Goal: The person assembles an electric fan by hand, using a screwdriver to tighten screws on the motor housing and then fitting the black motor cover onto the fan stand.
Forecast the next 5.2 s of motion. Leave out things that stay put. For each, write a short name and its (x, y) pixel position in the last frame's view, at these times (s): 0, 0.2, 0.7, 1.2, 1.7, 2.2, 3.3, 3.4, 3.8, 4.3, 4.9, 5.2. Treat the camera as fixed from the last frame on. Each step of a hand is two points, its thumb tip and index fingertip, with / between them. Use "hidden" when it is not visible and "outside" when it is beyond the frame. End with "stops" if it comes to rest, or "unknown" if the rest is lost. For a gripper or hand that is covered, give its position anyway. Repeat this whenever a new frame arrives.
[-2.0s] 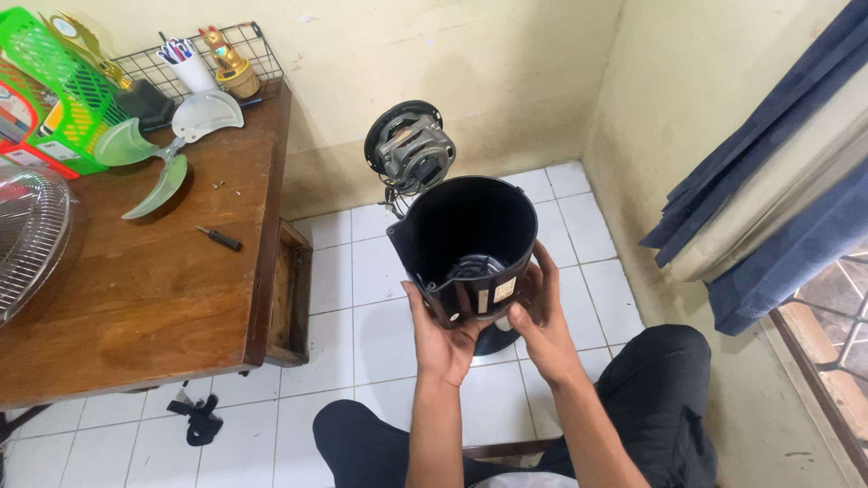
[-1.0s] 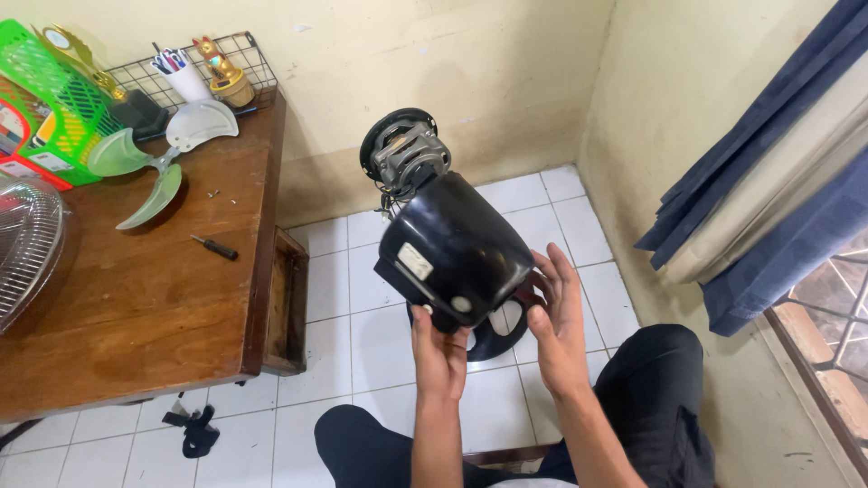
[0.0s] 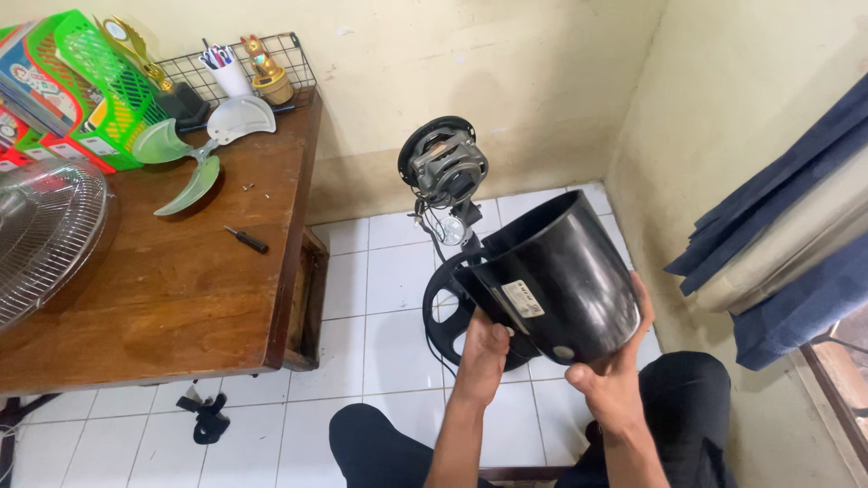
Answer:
black plastic motor cover: (559, 281) (580, 278) (549, 264) (489, 249) (497, 212) (497, 205) (495, 204) (493, 205) (490, 202) (478, 194) (478, 194) (470, 192)
fan motor on black stand: (443, 164) (443, 164) (443, 164) (449, 165) (445, 157) (437, 157) (435, 166) (433, 165) (433, 163) (425, 158) (432, 156) (430, 150)
left hand: (499, 327)/(508, 289) (511, 329)/(509, 293) (397, 180)/(369, 149) (425, 149)/(428, 123) (424, 152)/(427, 128) (393, 171)/(391, 148) (428, 234)/(445, 235) (425, 231)/(438, 233) (433, 228)/(442, 232) (400, 185)/(389, 177) (422, 141)/(432, 134) (422, 141)/(433, 136)
right hand: (570, 370)/(635, 277) (579, 354)/(660, 277) (541, 331)/(619, 260) (473, 312)/(547, 250) (496, 271)/(563, 200) (497, 267)/(558, 190) (504, 258)/(555, 183) (505, 258)/(553, 183) (501, 254)/(549, 178) (487, 250)/(536, 169) (488, 256)/(530, 173) (476, 259)/(515, 177)

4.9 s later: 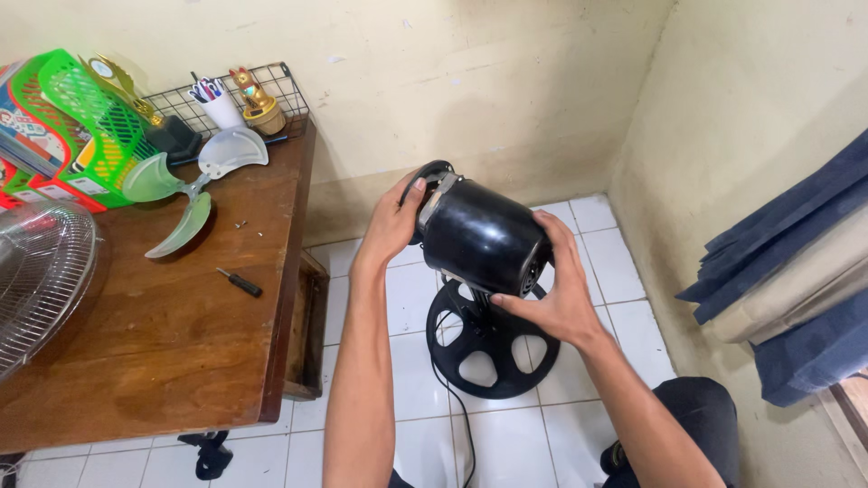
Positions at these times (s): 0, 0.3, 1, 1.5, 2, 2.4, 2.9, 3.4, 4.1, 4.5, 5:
black plastic motor cover: (483, 237) (474, 235) (461, 221) (464, 221) (472, 218) (467, 198) (470, 184) (459, 189) (452, 199) (458, 199) (463, 197)
fan motor on black stand: (433, 194) (430, 187) (412, 199) (412, 202) (441, 253) (451, 248) (457, 229) (469, 240) (467, 251) (468, 257) (469, 250)
left hand: (421, 180)/(432, 170) (421, 179)/(432, 171) (401, 186)/(430, 182) (428, 201)/(434, 190) (443, 217)/(421, 183) (456, 256)/(423, 204) (464, 239)/(427, 162) (484, 233)/(423, 188) (465, 244)/(417, 192) (486, 241)/(449, 155) (480, 214)/(448, 161)
right hand: (495, 302)/(537, 214) (483, 305)/(521, 219) (470, 287)/(510, 200) (479, 282)/(512, 182) (474, 260)/(479, 203) (458, 205)/(481, 157) (470, 184)/(478, 151) (459, 180)/(469, 131) (452, 198)/(451, 146) (450, 198)/(460, 140) (489, 274)/(494, 253)

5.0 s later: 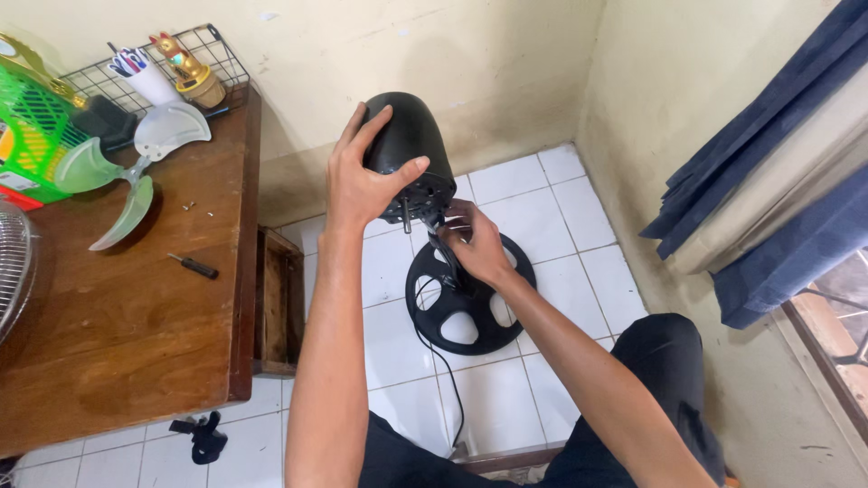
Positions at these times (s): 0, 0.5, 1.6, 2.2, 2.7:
left hand: (425, 163)/(387, 109) (426, 169)/(389, 114) (423, 177)/(390, 114) (421, 180)/(389, 118) (427, 170)/(384, 116)
right hand: (448, 228)/(451, 206) (448, 227)/(456, 205) (459, 205)/(443, 194) (447, 218)/(437, 214) (425, 194)/(414, 203)

